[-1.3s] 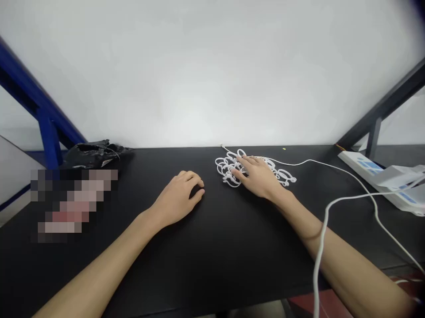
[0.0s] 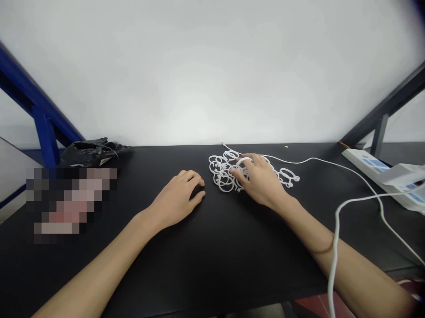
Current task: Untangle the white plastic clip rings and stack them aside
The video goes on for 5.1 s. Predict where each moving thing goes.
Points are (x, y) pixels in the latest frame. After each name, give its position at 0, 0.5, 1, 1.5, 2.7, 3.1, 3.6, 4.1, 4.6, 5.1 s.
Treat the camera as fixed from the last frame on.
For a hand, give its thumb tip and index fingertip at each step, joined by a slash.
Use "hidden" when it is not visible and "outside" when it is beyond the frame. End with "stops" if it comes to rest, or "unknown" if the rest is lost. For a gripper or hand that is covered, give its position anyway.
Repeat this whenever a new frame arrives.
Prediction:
white plastic clip ring: (244, 163) (248, 160) (242, 165) (242, 168) (229, 186) (219, 181) (216, 181) (212, 181) (209, 183) (208, 186)
left hand: (204, 192)/(204, 189) (204, 193)/(205, 189) (204, 194)/(204, 189) (204, 195)/(204, 189) (217, 189)/(219, 187) (205, 180)/(207, 179) (212, 182)/(212, 166) (216, 191)/(217, 173) (210, 192)/(214, 174) (213, 193)/(214, 176)
right hand: (232, 169)/(236, 162) (239, 163)/(241, 165) (237, 165)/(241, 160) (241, 166)/(242, 159) (224, 178)/(222, 176) (219, 193)/(208, 173) (214, 194)/(214, 176) (215, 188)/(215, 176) (223, 183)/(216, 180) (222, 181)/(215, 183)

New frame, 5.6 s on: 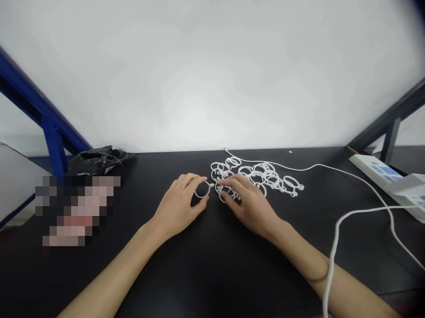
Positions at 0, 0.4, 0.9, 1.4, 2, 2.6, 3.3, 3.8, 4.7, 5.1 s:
white plastic clip ring: (203, 189) (164, 172) (152, 167) stops
white plastic clip ring: hidden (254, 194) (253, 192) (203, 193) (209, 193) (209, 194) (155, 170) (148, 167) stops
white plastic clip ring: hidden hidden hidden hidden hidden hidden (227, 184) (225, 178) (211, 187) (205, 183)
left hand: (206, 195)/(207, 179) (168, 175)/(165, 164) (156, 169)/(151, 158) (206, 197)/(209, 177) (211, 200)/(214, 182) (214, 202)/(215, 186) (160, 174)/(153, 167) (158, 170)/(154, 159) (215, 200)/(212, 185) (209, 189)/(209, 181)
right hand: (224, 191)/(219, 184) (269, 195)/(269, 189) (259, 205)/(256, 201) (217, 196)/(206, 192) (222, 194)/(214, 187) (222, 195)/(215, 193) (226, 196)/(224, 195) (227, 191)/(225, 190) (222, 196)/(219, 191) (218, 200)/(217, 197)

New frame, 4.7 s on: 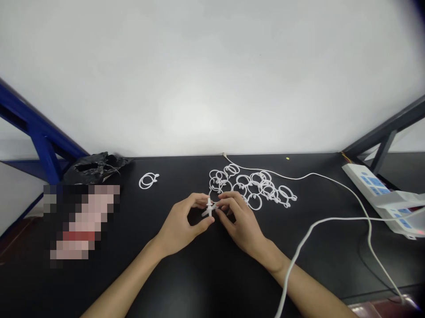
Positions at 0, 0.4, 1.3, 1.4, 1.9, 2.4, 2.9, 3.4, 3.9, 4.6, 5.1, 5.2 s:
white plastic clip ring: (209, 208) (204, 206) (204, 205) (201, 201) (207, 210) (207, 212) (140, 188) (137, 193) stops
white plastic clip ring: (211, 210) (207, 211) (225, 198) (227, 191) (209, 213) (209, 213) (210, 211) (208, 208) (208, 211) (158, 185) (148, 189) (147, 189)
left hand: (213, 218)/(209, 200) (208, 211)/(207, 199) (207, 214)/(203, 198) (204, 209)/(200, 194) (211, 220)/(211, 201) (212, 218)/(212, 202) (151, 187)/(146, 173) (208, 222)/(211, 197) (206, 219)/(210, 203) (163, 190)/(163, 177) (150, 192)/(153, 175) (153, 190)/(155, 173)
right hand: (219, 211)/(217, 206) (215, 215)/(214, 212) (226, 198)/(227, 202) (224, 198)/(228, 202) (218, 216)/(211, 208) (219, 214)/(213, 213) (216, 218)/(214, 214) (220, 211)/(213, 208) (219, 214)/(212, 209) (217, 211)/(214, 201) (221, 205)/(217, 205) (221, 206)/(216, 205)

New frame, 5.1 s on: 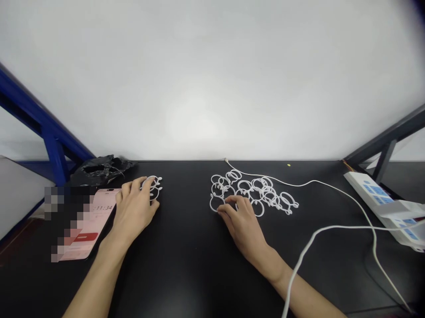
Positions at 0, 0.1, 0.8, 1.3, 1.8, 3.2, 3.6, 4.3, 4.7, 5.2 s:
white plastic clip ring: (217, 203) (215, 203) (207, 215) (203, 226) (207, 216) (157, 187) stops
white plastic clip ring: hidden hidden hidden hidden (227, 193) (221, 197) (209, 209) (210, 211) (209, 212) (203, 214)
left hand: (152, 195)/(156, 178) (155, 193)/(158, 176) (202, 207)/(204, 203) (208, 214)/(208, 213) (210, 223)/(212, 207) (190, 199)/(191, 184) (201, 213)/(212, 195) (209, 218)/(209, 216) (210, 220)/(211, 211) (207, 216)/(210, 202)
right hand: (223, 210)/(218, 210) (222, 211)/(217, 210) (215, 224)/(211, 215) (215, 224)/(207, 218) (217, 218)/(212, 213) (219, 215)/(211, 207) (214, 226)/(208, 225) (222, 210)/(217, 204) (219, 212)/(215, 210) (215, 218)/(210, 210)

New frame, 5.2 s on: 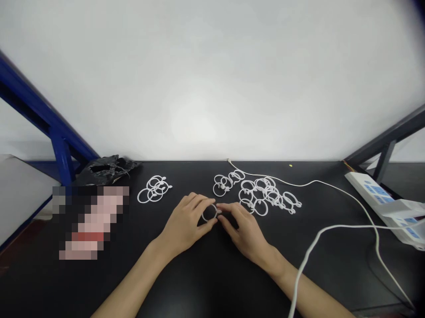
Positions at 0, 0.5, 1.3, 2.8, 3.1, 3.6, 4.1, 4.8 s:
white plastic clip ring: (209, 213) (164, 179) (167, 176) stops
white plastic clip ring: (220, 189) (222, 190) (214, 204) (211, 209) (211, 211) (212, 210) (171, 178) (173, 178)
white plastic clip ring: hidden hidden hidden (232, 199) (232, 199) (232, 199) (231, 198) (218, 207)
left hand: (213, 215)/(215, 201) (168, 181)/(164, 170) (214, 214)/(217, 195) (211, 218)/(211, 202) (213, 220)/(213, 203) (212, 216)/(213, 203) (170, 186)/(171, 170) (215, 218)/(215, 197)
right hand: (221, 217)/(216, 209) (227, 198)/(226, 191) (224, 206)/(219, 199) (223, 211)/(218, 202) (222, 212)/(216, 207) (221, 210)/(216, 207) (225, 208)/(224, 198) (221, 214)/(217, 199)

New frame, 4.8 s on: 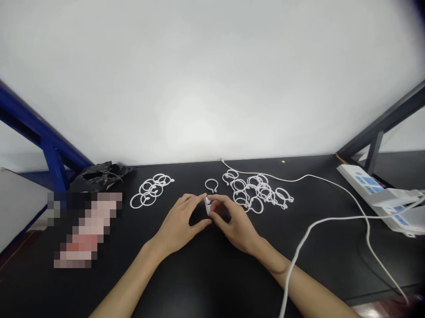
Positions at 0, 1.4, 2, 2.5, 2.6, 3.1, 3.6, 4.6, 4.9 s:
white plastic clip ring: (208, 206) (203, 212) (155, 190) (157, 194) stops
white plastic clip ring: (211, 185) (211, 185) (212, 198) (204, 208) (204, 209) (207, 216) (175, 190) (169, 193) (169, 193)
left hand: (207, 217)/(206, 197) (204, 217)/(208, 201) (164, 193)/(162, 175) (204, 216)/(209, 196) (205, 217)/(209, 196) (213, 228)/(213, 204) (180, 194)/(177, 182) (204, 207)/(207, 205) (205, 209)/(206, 207)
right hand: (212, 213)/(207, 198) (208, 213)/(203, 208) (219, 205)/(212, 207) (213, 208)/(208, 206) (212, 208)/(209, 207) (211, 213)/(210, 217) (226, 194)/(231, 185) (206, 227)/(205, 197) (206, 228)/(203, 202)

